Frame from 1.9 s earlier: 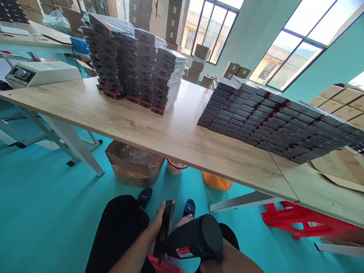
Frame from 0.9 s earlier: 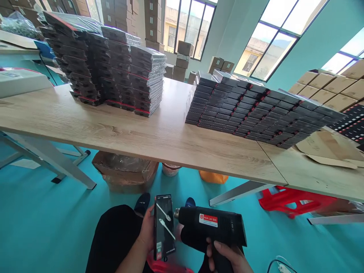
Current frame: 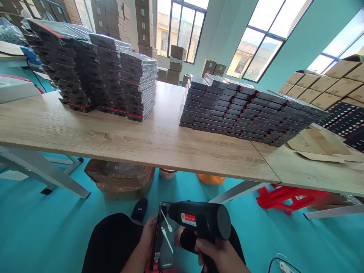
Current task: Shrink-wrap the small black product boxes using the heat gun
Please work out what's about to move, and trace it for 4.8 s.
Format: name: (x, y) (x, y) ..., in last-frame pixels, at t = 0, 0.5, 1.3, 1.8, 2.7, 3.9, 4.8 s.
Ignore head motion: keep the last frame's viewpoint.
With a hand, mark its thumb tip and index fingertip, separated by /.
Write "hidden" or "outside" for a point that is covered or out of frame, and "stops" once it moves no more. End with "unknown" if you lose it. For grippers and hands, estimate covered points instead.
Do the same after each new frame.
small black product box: (162, 238) (161, 238) (165, 237) (165, 235) (165, 231) (150, 217) hidden
black heat gun: (200, 220) (191, 232) (205, 224) (205, 227) (205, 233) (198, 236) (205, 232)
right hand: (197, 242)/(195, 245) (194, 254)/(194, 251) (206, 242)/(202, 243) unknown

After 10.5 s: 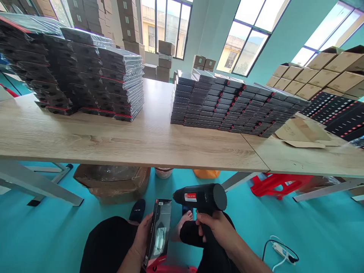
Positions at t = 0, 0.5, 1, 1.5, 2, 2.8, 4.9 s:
small black product box: (159, 233) (153, 227) (148, 222) (146, 218) (149, 216) (150, 218) (157, 218)
black heat gun: (202, 199) (197, 232) (202, 223) (196, 219) (204, 213) (205, 226) hidden
right hand: (196, 215)/(195, 221) (205, 260)/(203, 261) (201, 248)/(198, 252) (198, 238)/(196, 246) (201, 226)/(196, 227) (207, 246)/(205, 251) unknown

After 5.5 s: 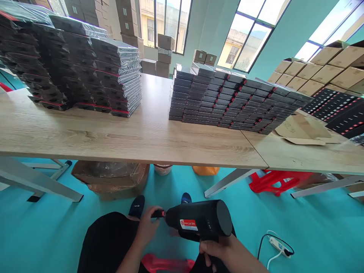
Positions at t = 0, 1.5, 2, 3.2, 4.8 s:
small black product box: (158, 214) (159, 213) (162, 214) (162, 213) (150, 225)
black heat gun: (200, 220) (200, 211) (212, 206) (203, 217) hidden
left hand: (157, 219)/(162, 209) (155, 217)/(160, 207) (155, 217)/(159, 208) (155, 216)/(158, 207) (146, 204)/(156, 202)
right hand: (201, 238)/(200, 243) (199, 232)/(196, 231) (211, 217)/(208, 222) (192, 237)/(190, 237) unknown

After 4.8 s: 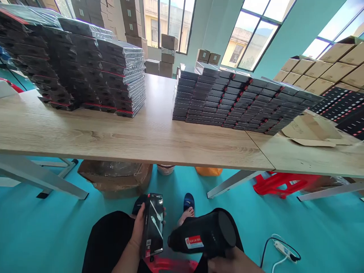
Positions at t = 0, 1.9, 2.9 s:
black heat gun: hidden (191, 222) (204, 241)

